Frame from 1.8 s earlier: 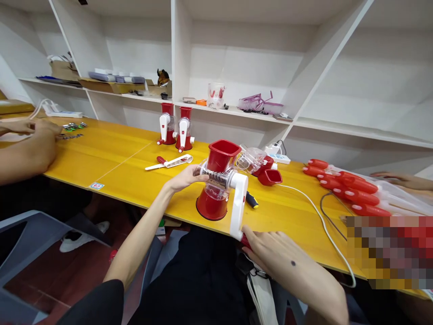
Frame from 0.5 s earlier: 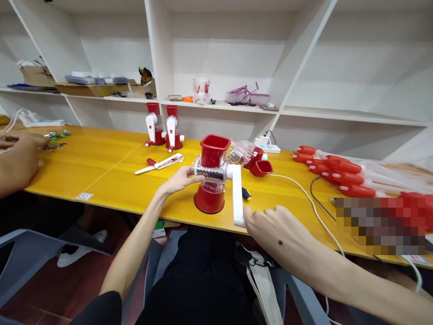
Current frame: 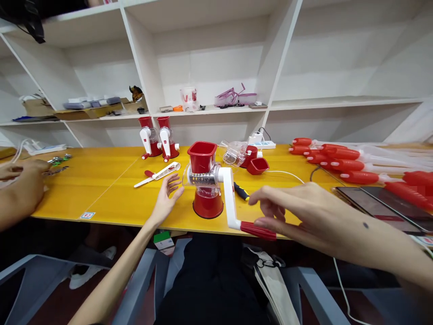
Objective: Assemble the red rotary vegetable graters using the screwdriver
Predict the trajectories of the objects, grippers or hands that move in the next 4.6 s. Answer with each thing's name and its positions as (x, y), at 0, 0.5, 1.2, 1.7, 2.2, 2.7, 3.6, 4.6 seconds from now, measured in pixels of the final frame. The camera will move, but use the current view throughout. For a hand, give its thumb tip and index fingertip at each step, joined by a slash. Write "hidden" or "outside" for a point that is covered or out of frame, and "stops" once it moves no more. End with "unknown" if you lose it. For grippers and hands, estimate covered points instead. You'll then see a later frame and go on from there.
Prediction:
red rotary grater with white crank: (206, 180) (206, 178) (202, 165) (198, 151) (195, 138) (190, 135) (194, 133) (194, 133)
black and yellow screwdriver: (237, 188) (237, 188) (237, 188) (237, 188) (237, 188) (237, 188) (234, 180) (295, 187)
left hand: (183, 188)/(178, 177) (219, 204)/(200, 187) (197, 185)/(195, 176) (175, 179)/(173, 171) (166, 179)/(161, 169) (166, 179)/(165, 175) (186, 184)/(187, 175) (235, 171)/(228, 162)
right hand: (255, 219)/(259, 212) (236, 180)/(234, 171) (201, 186)/(207, 171) (197, 164)/(201, 159) (194, 151)/(198, 147) (191, 154)/(198, 143) (229, 184)/(225, 177) (285, 195)/(285, 195)

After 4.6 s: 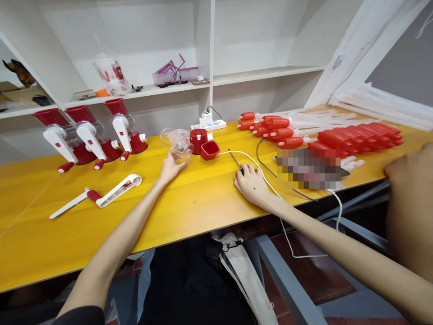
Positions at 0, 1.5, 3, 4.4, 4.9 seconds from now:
clear plastic grater housing: (179, 144) (159, 161) (159, 161) (165, 160) (174, 163)
red square food pusher cup: (210, 150) (191, 162) (195, 164) (203, 158) (206, 156)
left hand: (187, 163)/(178, 155) (192, 186)/(193, 169) (200, 176)/(191, 154) (171, 160)/(156, 147) (163, 158)/(162, 146)
right hand: (236, 178)/(236, 177) (192, 169)/(197, 167) (193, 170)/(194, 152) (200, 167)/(205, 149) (202, 165)/(209, 150)

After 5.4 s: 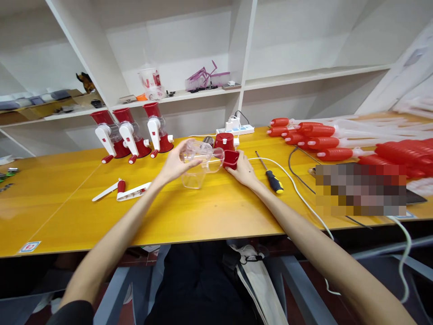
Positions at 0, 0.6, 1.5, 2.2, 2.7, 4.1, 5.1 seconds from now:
black and yellow screwdriver: (268, 172) (268, 172) (268, 172) (268, 172) (268, 172) (261, 77) (168, 112)
clear plastic grater housing: (200, 161) (180, 150) (201, 161) (213, 203) (190, 198) (179, 195) (172, 193)
left hand: (203, 160)/(196, 140) (190, 167)/(197, 163) (204, 169)/(188, 144) (205, 225)/(195, 184) (180, 210)/(179, 175) (178, 191)/(170, 168) (172, 209)/(163, 170)
right hand: (226, 167)/(234, 152) (226, 167)/(233, 152) (223, 173)/(232, 149) (221, 178)/(231, 149) (256, 169)/(245, 156) (307, 19)/(309, 45) (142, 72)/(181, 85)

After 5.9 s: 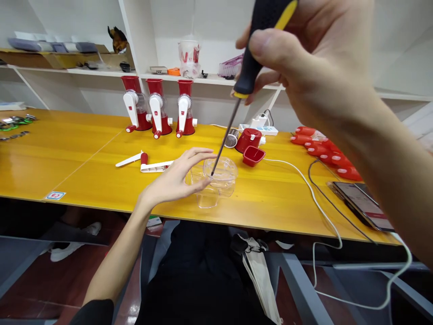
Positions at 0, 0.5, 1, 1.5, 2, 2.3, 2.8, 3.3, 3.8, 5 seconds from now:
black and yellow screwdriver: (243, 88) (240, 90) (240, 89) (242, 88) (247, 88) (248, 88) (259, 81) (265, 84) (293, 149) (314, 162)
clear plastic grater housing: (216, 180) (217, 179) (218, 179) (219, 178) (220, 179) (220, 179) (220, 179) (218, 179) (211, 187) (218, 186)
left hand: (212, 179)/(218, 159) (220, 166)/(219, 170) (223, 168)/(215, 167) (224, 167)/(219, 167) (224, 166)/(220, 166) (224, 165)/(220, 166) (222, 166)/(226, 163) (209, 194)/(207, 155) (222, 179)/(218, 158) (224, 182)/(223, 161)
right hand: (250, 40)/(237, 51) (251, 8)/(253, 10) outside/(282, 34) outside outside outside/(407, 8) outside (317, 1)/outside (320, 135)/(341, 128) (353, 149)/(366, 141)

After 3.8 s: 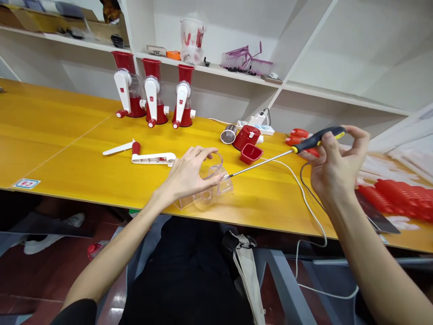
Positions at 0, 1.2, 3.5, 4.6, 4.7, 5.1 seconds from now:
black and yellow screwdriver: (296, 149) (316, 164) (299, 75) stops
clear plastic grater housing: (209, 183) (217, 183) (229, 169) stops
right hand: (325, 137)/(343, 132) (355, 153)/(366, 147) outside unknown

